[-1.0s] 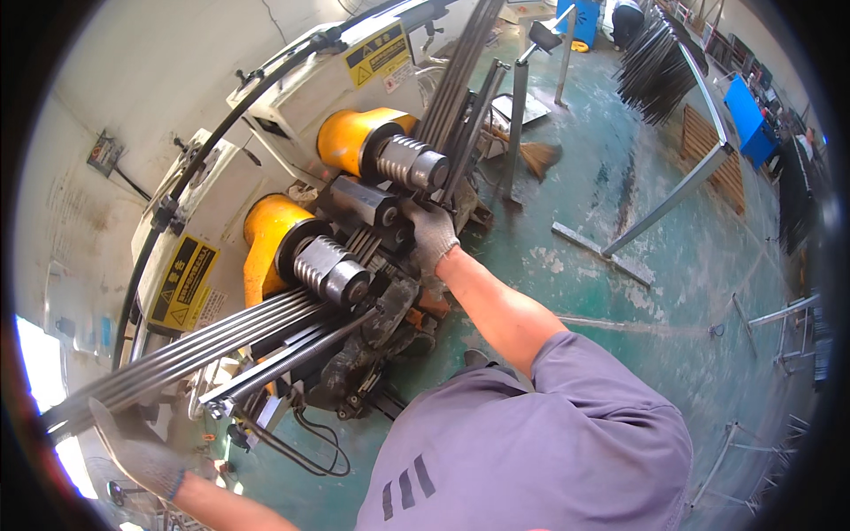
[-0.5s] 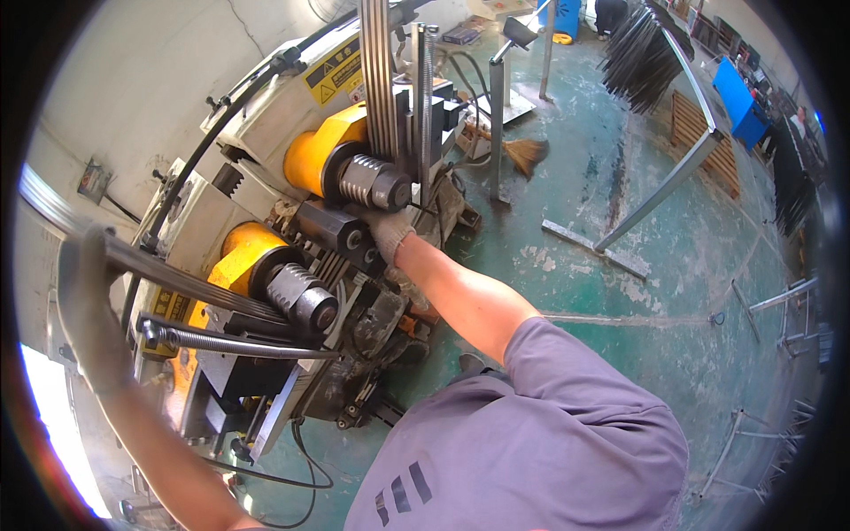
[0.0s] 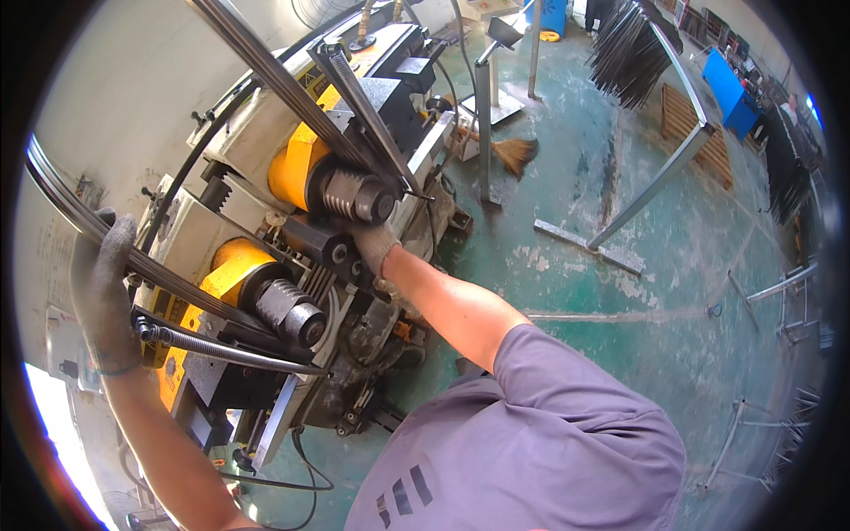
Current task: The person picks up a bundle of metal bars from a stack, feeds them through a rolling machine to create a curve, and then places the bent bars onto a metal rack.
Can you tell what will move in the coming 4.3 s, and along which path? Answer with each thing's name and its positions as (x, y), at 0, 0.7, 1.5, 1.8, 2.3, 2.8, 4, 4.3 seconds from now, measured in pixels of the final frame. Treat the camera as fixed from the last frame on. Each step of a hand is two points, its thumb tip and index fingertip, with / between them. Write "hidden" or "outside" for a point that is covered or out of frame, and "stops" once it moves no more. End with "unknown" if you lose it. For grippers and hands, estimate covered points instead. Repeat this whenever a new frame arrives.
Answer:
bundle of metal bars: (327, 279) (325, 278) (329, 280) (331, 281) (333, 281) (337, 280) (721, 167) (708, 139)
left hand: (121, 222)/(120, 220) (82, 198)/(87, 187) (98, 250)/(101, 248) (116, 258)/(115, 247) (107, 276)/(108, 265) (107, 280)/(104, 269) (595, 285)/(595, 278) (615, 265)/(606, 261)
right hand: (335, 223)/(339, 207) (335, 226)/(338, 210) (341, 233)/(341, 223) (356, 236)/(350, 225) (350, 238)/(346, 231) (353, 244)/(342, 239) (714, 132)/(717, 134) (705, 109)/(705, 111)

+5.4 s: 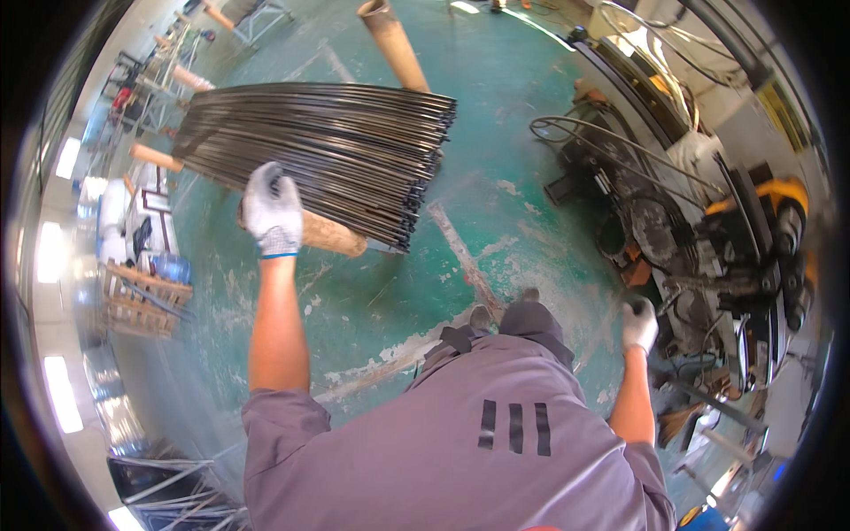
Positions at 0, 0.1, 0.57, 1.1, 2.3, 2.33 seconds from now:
bundle of metal bars: hidden hidden hidden (309, 133) (346, 143) (343, 141)
left hand: (290, 177)/(283, 165) (261, 184)/(252, 176) (265, 202)/(257, 196) (263, 194)/(258, 189) (402, 186)/(407, 191) (405, 192)/(410, 198)
right hand: (628, 311)/(637, 303) (575, 254)/(587, 242) (387, 183)/(401, 150) (388, 176)/(397, 171) (477, 205)/(490, 199) (468, 199)/(480, 193)

